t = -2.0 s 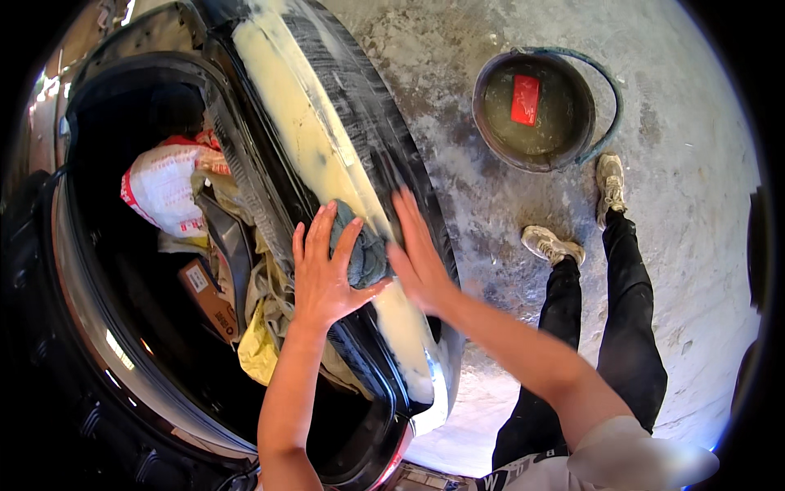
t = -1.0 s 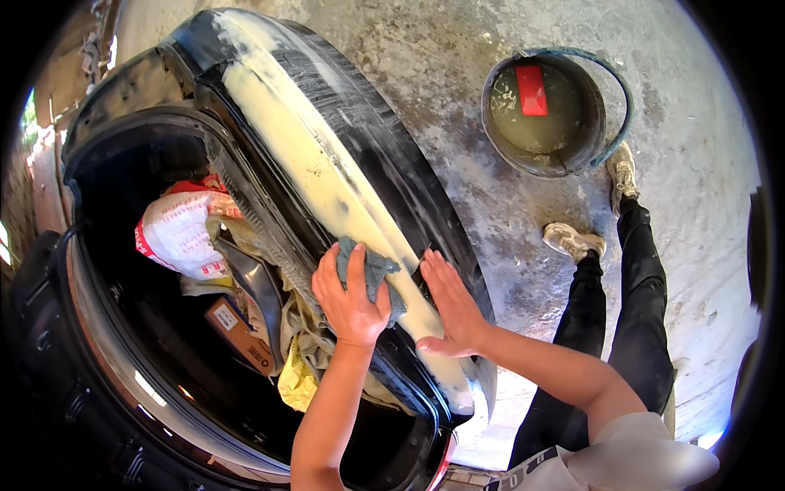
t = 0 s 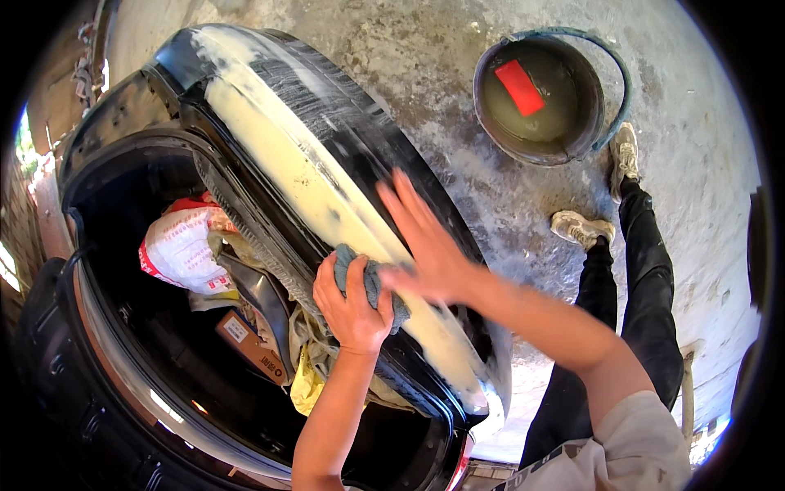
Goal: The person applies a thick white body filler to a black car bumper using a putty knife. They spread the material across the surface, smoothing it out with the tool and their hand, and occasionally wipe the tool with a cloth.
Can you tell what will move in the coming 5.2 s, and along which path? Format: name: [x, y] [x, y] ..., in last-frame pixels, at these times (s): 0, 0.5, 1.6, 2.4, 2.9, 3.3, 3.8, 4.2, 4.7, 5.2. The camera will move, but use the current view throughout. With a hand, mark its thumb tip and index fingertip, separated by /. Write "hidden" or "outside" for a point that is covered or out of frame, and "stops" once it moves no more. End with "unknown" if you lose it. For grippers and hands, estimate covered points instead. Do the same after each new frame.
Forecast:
black sandpaper sheet: hidden hidden [427, 263] [440, 281] [448, 292] [450, 294] hidden hidden hidden hidden
right hand: [379, 282]/[390, 187] [374, 249]/[391, 166] [407, 305]/[423, 219] [418, 315]/[433, 229] [426, 329]/[444, 248] [431, 331]/[444, 248] [439, 331]/[449, 254] [443, 320]/[451, 252] [415, 300]/[427, 216] [374, 284]/[378, 182]

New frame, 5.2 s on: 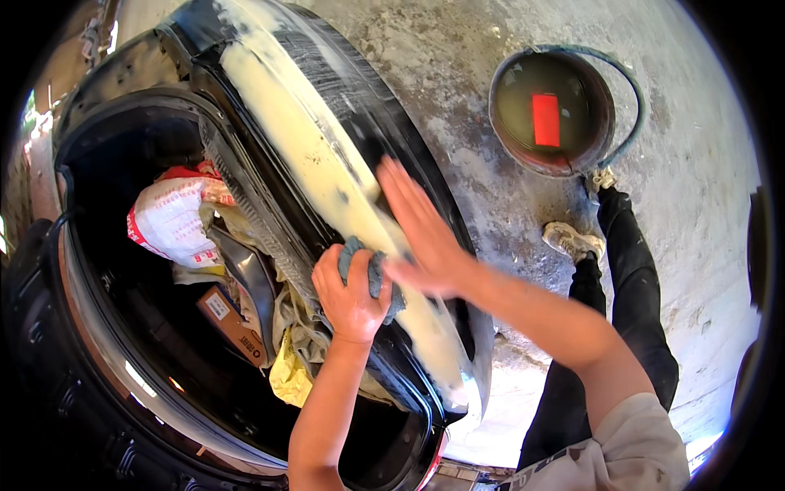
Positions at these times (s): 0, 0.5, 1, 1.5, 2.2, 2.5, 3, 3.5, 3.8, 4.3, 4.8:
blue-gray cloth: [368, 271] [327, 206] [275, 143] [271, 130] [255, 102] [255, 104] [252, 100] stops
black sandpaper sheet: hidden hidden hidden [289, 54] [343, 157] [352, 162] [365, 171] [377, 179] [379, 183] [381, 191] [385, 202]
left hand: [380, 264]/[364, 251] [319, 181]/[309, 170] [314, 149]/[266, 115] [286, 128]/[273, 105] [260, 94]/[249, 83] [257, 91]/[248, 84] [258, 88]/[245, 84] [258, 85]/[244, 80] stops
right hand: [374, 273]/[389, 170] [342, 210]/[357, 115] [305, 148]/[325, 74] [278, 103]/[307, 45] [322, 212]/[332, 127] [275, 138]/[299, 63] [349, 208]/[360, 130] [362, 221]/[370, 146] [355, 213]/[366, 136] [354, 252]/[368, 154] [355, 267]/[369, 162]

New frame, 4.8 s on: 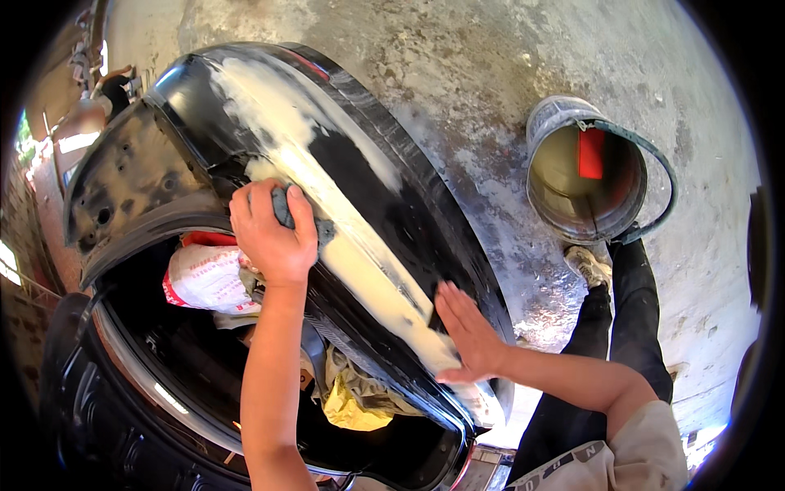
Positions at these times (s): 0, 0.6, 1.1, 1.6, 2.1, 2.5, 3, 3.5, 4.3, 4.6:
left hand: [295, 189]/[278, 183] [302, 196]/[294, 198] [308, 202]/[297, 202] [308, 202]/[296, 206] [305, 207]/[296, 209] [303, 204]/[295, 208] [303, 206]/[293, 207] [298, 206]/[290, 206] stops
right hand: [419, 372]/[423, 275] [366, 288]/[363, 190] [327, 247]/[323, 144] [327, 225]/[329, 133] [305, 196]/[319, 108] [329, 235]/[336, 140] [332, 216]/[342, 132] [328, 194]/[346, 119] [351, 259]/[367, 162] [346, 233]/[364, 146]

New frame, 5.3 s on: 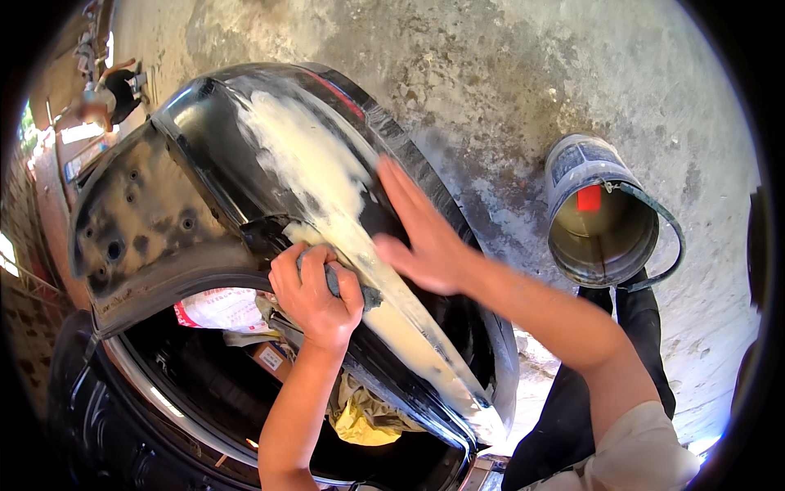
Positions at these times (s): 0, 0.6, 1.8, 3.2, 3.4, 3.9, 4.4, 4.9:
blue-gray cloth: [335, 280] [335, 289] [324, 294] stops
black sandpaper sheet: hidden [346, 153] hidden hidden hidden [431, 279] hidden hidden
left hand: [335, 264]/[327, 253] [338, 264]/[322, 254] [322, 282]/[310, 240] stops
right hand: [371, 258]/[389, 168] [338, 232]/[350, 129] [389, 298]/[395, 203] [384, 275]/[395, 187] [399, 307]/[407, 219] [412, 330]/[423, 238] [408, 315]/[419, 226] [397, 293]/[410, 208]

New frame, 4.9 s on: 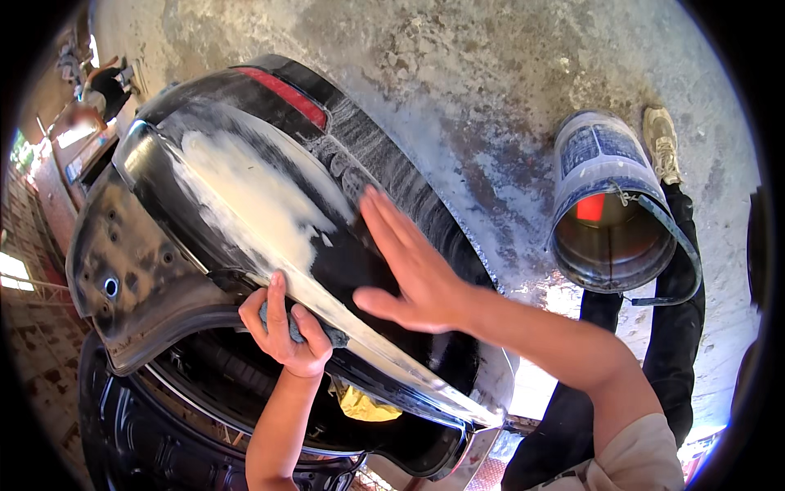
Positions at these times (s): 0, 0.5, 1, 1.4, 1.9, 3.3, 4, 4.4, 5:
black sandpaper sheet: hidden hidden hidden hidden [415, 308] [586, 254] [619, 237] [650, 222] [668, 225]
left hand: [297, 309]/[275, 271] [294, 309]/[272, 274] [296, 310]/[272, 274] [295, 311]/[271, 274] [295, 308]/[273, 272] [433, 240]/[434, 230] [607, 256]/[603, 234] [598, 190]/[585, 173] [595, 175]/[586, 165]
right hand: [372, 319]/[385, 224] [363, 306]/[380, 210] [381, 338]/[392, 243] [377, 336]/[390, 238] [400, 327]/[401, 261] [600, 258]/[591, 241] [642, 242]/[627, 219] [675, 233]/[662, 206] [694, 228]/[679, 201]

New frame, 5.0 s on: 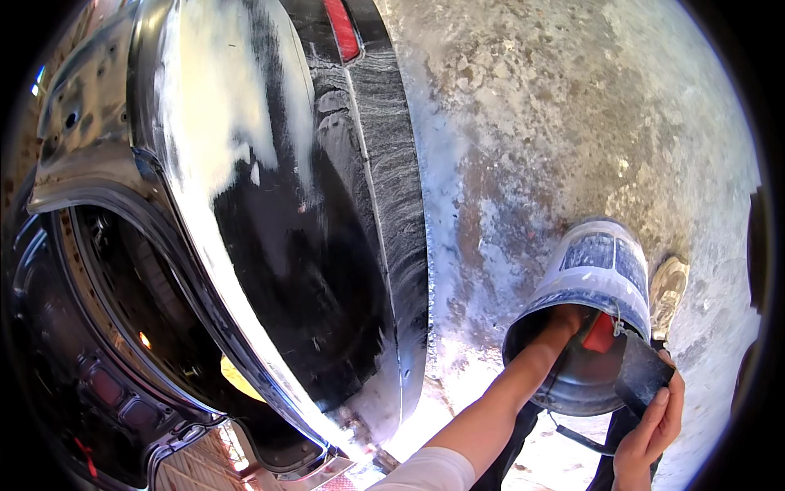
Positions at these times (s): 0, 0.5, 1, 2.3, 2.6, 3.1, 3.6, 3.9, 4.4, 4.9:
blue-gray cloth: hidden hidden hidden [184, 124] [172, 79] [169, 42] [168, 51] stops
black sandpaper sheet: [643, 376] [653, 371] [633, 370] [295, 135] [262, 179] [227, 140] [191, 102] [205, 78] [209, 136] [216, 142]
left hand: [585, 285]/[581, 271] [597, 286]/[591, 270] [598, 332]/[599, 314] [171, 129]/[157, 90] [182, 111]/[162, 52] [172, 57]/[163, 39] [176, 57]/[173, 32] [171, 57]/[170, 41] [164, 44]/[168, 50] [174, 43]/[172, 53]
right hand: [667, 393]/[666, 359] [678, 384]/[676, 352] [662, 365]/[659, 337] [295, 189]/[283, 137] [243, 189]/[252, 158] [201, 166]/[230, 64] [178, 125]/[213, 22] [192, 115]/[219, 18] [197, 169]/[203, 48] [212, 167]/[229, 46]

